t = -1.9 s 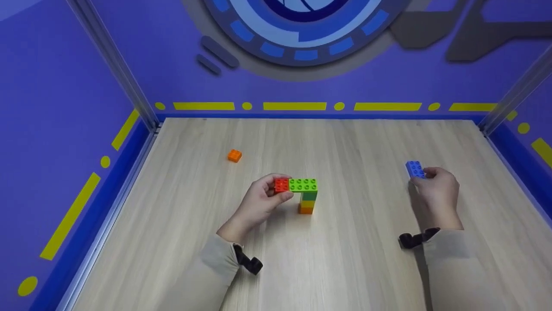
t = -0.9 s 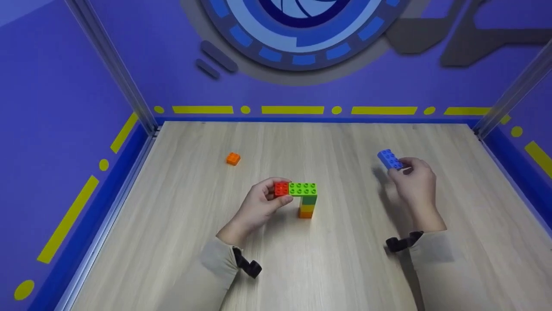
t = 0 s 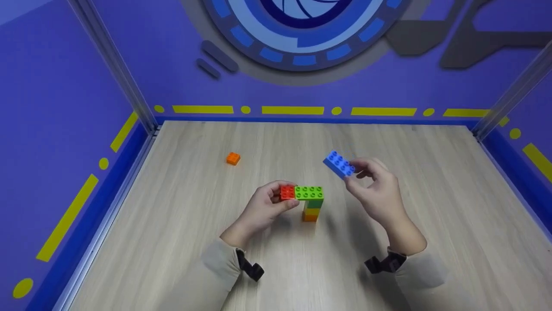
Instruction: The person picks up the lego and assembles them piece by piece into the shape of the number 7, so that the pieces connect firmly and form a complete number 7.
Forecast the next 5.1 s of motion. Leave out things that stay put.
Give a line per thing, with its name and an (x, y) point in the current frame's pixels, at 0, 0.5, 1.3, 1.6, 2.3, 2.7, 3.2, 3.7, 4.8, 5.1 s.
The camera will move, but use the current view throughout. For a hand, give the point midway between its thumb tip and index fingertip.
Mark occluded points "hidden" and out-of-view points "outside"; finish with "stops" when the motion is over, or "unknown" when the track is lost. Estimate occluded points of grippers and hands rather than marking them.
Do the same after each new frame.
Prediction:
long blue lego brick: (339, 165) (318, 171) (297, 184) (297, 186) (294, 189) stops
left hand: (300, 197) (300, 196) (301, 195) (301, 195) (300, 195) (300, 196) (301, 198) (297, 191) (295, 189) (280, 176)
right hand: (350, 174) (330, 179) (310, 189) (309, 190) (303, 196) (302, 196) (302, 196) (302, 196) (312, 201) (312, 201)

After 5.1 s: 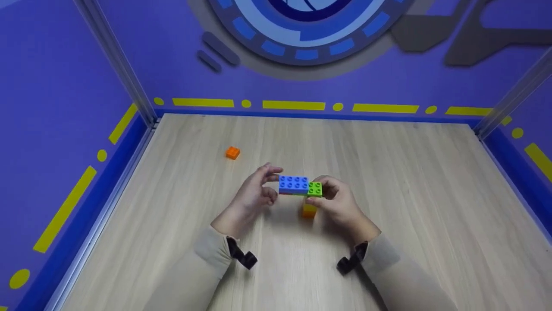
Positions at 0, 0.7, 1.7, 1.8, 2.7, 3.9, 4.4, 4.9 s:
small orange lego brick: (232, 153) (233, 152) (234, 150) (235, 149) (283, 144) (326, 178) (321, 183) (317, 185)
left hand: (280, 171) (235, 157) (238, 154) (240, 152) (284, 146) (325, 180) (321, 185) (318, 186)

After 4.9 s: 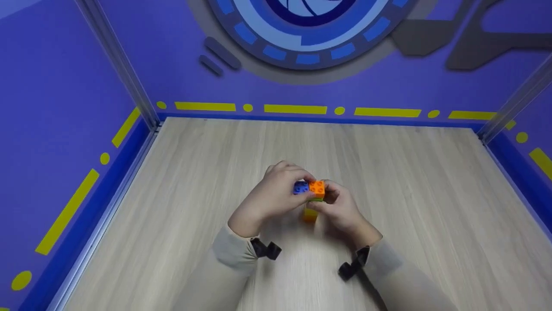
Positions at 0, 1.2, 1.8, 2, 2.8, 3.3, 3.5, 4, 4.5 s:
multicolored lego assembly: (311, 205) (312, 204) (311, 205) (311, 203) (315, 192) (316, 184) (316, 181) stops
long blue lego brick: (299, 187) (300, 188) (296, 188) (295, 187) (298, 173) (299, 163) (300, 160) stops
small orange lego brick: (317, 189) (316, 189) (316, 189) (316, 188) (319, 173) (319, 165) (319, 161) stops
left hand: (318, 191) (317, 192) (307, 193) (298, 193) (294, 177) (292, 166) stops
right hand: (312, 200) (312, 201) (312, 199) (311, 197) (318, 187) (325, 180) (324, 179) (326, 180) (324, 176)

